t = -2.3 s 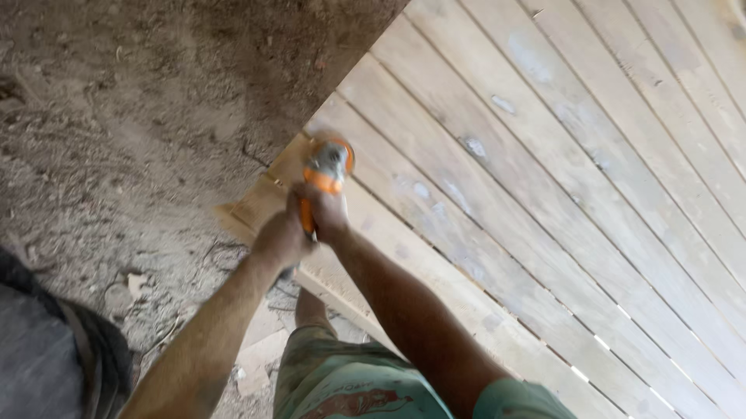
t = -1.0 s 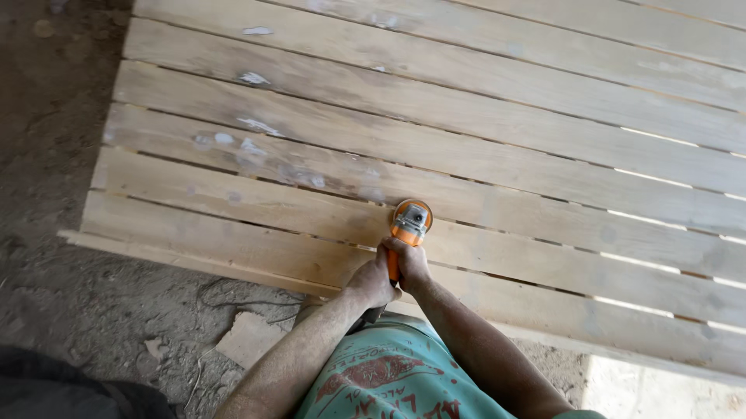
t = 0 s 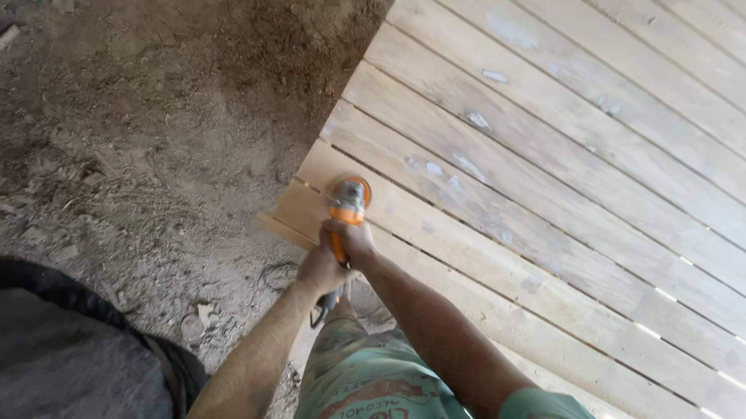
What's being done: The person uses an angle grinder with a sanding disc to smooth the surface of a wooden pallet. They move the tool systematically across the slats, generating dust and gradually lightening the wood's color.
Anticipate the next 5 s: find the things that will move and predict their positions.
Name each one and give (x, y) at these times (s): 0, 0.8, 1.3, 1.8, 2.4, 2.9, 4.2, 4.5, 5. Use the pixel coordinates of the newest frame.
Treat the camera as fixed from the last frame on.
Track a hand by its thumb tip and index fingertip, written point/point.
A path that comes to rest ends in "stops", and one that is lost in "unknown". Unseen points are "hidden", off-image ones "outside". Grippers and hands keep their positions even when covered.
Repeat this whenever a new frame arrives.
orange angle grinder: (343, 233) (338, 222) (369, 259) (446, 288) (367, 264) (382, 250) (396, 253) (430, 257) (393, 266)
left hand: (353, 269)/(329, 232) (347, 264)/(323, 228) (373, 294)/(351, 253) (426, 329)/(421, 289) (371, 305)/(345, 262) (381, 292)/(362, 249) (396, 291)/(372, 250) (416, 297)/(409, 269) (385, 299)/(374, 266)
right hand: (326, 222)/(330, 222) (322, 219)/(324, 215) (352, 247)/(354, 244) (437, 279)/(431, 279) (349, 257)/(351, 253) (370, 240)/(371, 241) (376, 242)/(376, 244) (421, 247)/(419, 247) (382, 250)/(381, 252)

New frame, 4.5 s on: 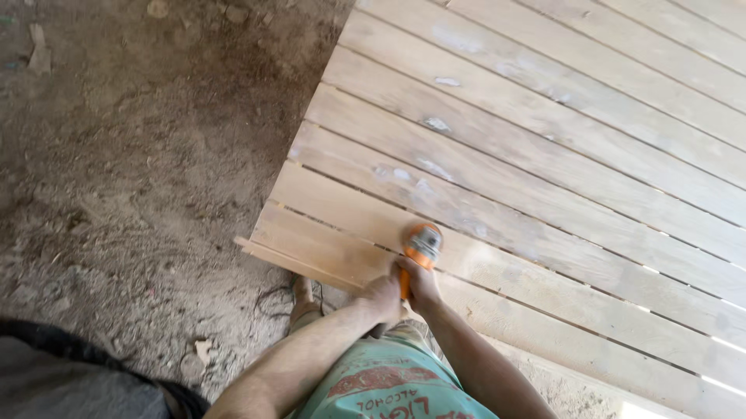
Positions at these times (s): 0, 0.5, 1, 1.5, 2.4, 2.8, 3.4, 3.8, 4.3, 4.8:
orange angle grinder: (413, 269) (376, 280) (336, 253) (419, 303) (356, 294) (432, 308) (384, 283) (375, 274) (419, 267) (435, 264)
left hand: (402, 311)/(395, 283) (370, 314)/(358, 282) (345, 289)/(319, 254) (401, 339)/(397, 302) (367, 333)/(343, 297) (418, 352)/(413, 326) (388, 326)/(369, 291) (382, 314)/(358, 273) (414, 307)/(402, 271) (423, 305)/(418, 271)
right hand: (401, 259)/(400, 260) (363, 265)/(363, 267) (320, 247)/(323, 245) (409, 286)/(406, 289) (338, 288)/(339, 288) (422, 296)/(420, 297) (370, 277)/(370, 278) (360, 270)/(362, 268) (410, 255)/(410, 258) (429, 250)/(426, 254)

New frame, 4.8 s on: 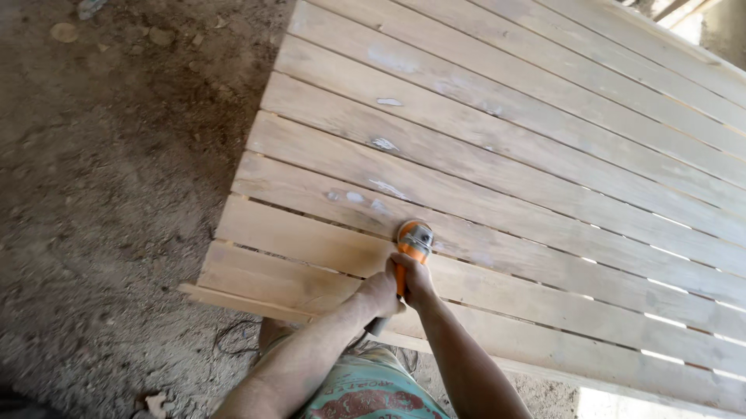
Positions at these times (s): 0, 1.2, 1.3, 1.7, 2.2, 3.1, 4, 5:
orange angle grinder: (404, 267) (374, 239) (399, 247) (400, 245) (333, 254) (448, 264) (320, 264) (460, 279)
left hand: (400, 308)/(389, 275) (381, 277)/(362, 240) (402, 286)/(398, 260) (404, 287)/(392, 259) (351, 287)/(334, 268) (444, 300)/(435, 278) (335, 298)/(324, 284) (456, 316)/(445, 280)
right hand: (397, 254)/(394, 258) (363, 229)/(365, 228) (391, 234)/(392, 232) (390, 235)/(390, 238) (314, 247)/(316, 246) (445, 247)/(441, 249) (302, 261)/(306, 260) (454, 268)/(451, 271)

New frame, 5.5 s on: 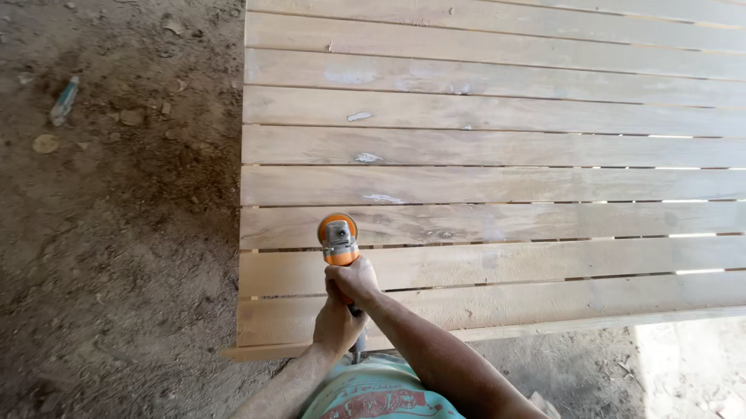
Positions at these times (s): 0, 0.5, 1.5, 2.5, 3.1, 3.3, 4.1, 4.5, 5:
orange angle grinder: (345, 272) (412, 247) (461, 234) (516, 238) (363, 230) (357, 226) (426, 223) (311, 211) (398, 215)
left hand: (367, 307)/(334, 278) (286, 252)/(261, 220) (302, 258)/(266, 221) (302, 259)/(265, 221) (296, 258)/(258, 222) (297, 259)/(261, 219) (302, 262)/(260, 224) (277, 274)/(251, 239) (255, 266)/(236, 231)
right hand: (331, 271)/(333, 273) (398, 242)/(409, 245) (448, 223)/(458, 226) (505, 223)/(512, 229) (346, 227)/(360, 227) (341, 224)/(354, 224) (413, 213)/(422, 212) (293, 209)/(307, 207) (382, 204)/(391, 199)

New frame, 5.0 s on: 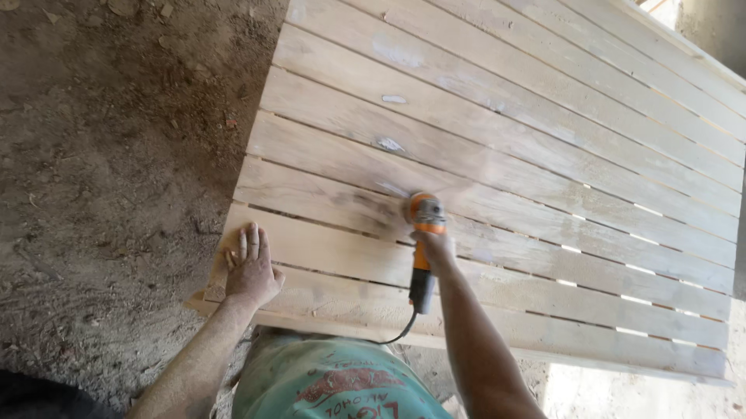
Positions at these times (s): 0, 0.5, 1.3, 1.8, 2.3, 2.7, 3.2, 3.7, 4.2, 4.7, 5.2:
orange angle grinder: (425, 247) (382, 242) (457, 260) (575, 303) (533, 308) (452, 288) (567, 326) (511, 314) (506, 290) (588, 320) (474, 296)
left hand: (271, 266)/(259, 225) (271, 279)/(261, 235) (280, 286)/(256, 244) (335, 277)/(289, 237) (335, 274)/(289, 235) (343, 274)/(295, 234) (338, 279)/(292, 239) (336, 284)/(292, 243) (342, 275)/(295, 237) (332, 281)/(289, 240) (344, 281)/(298, 241)
right hand: (413, 233)/(421, 228) (368, 232)/(375, 224) (448, 247)/(456, 253) (571, 287)/(575, 292) (528, 293)/(530, 300) (444, 280)/(450, 282) (560, 311)/(564, 316) (503, 302)/(504, 303) (495, 284)/(502, 285) (584, 301)/(585, 306) (463, 289)/(469, 289)

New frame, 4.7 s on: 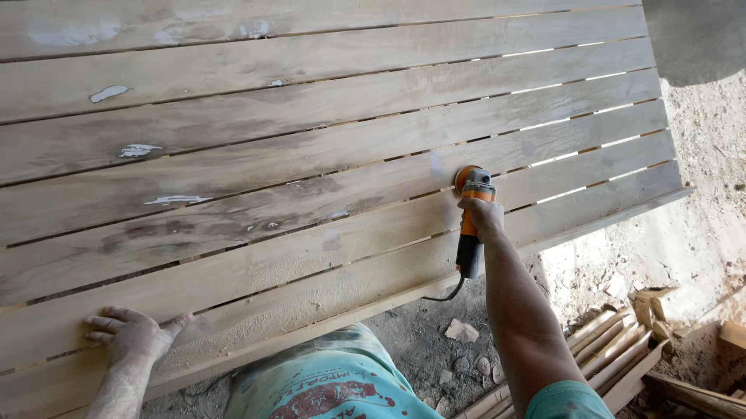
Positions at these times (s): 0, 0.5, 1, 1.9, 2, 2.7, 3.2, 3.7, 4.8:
orange angle grinder: (472, 218) (333, 261) (378, 238) (430, 215) (401, 221) (425, 211) (484, 190) (345, 232) (585, 193)
left hand: (189, 316)/(108, 304) (190, 316)/(104, 307) (197, 316)/(115, 306) (192, 319)/(113, 310) (195, 315)/(114, 305) (199, 307)/(119, 296) (196, 317)/(115, 311) (203, 305)/(123, 295) (289, 262)/(237, 252)
right hand: (461, 201)/(466, 204) (314, 261)/(327, 255) (362, 233)/(372, 231) (416, 207)/(424, 208) (385, 214)/(394, 210) (411, 206)/(422, 206) (472, 181)/(479, 179) (346, 227)/(354, 223) (574, 180)/(578, 181)

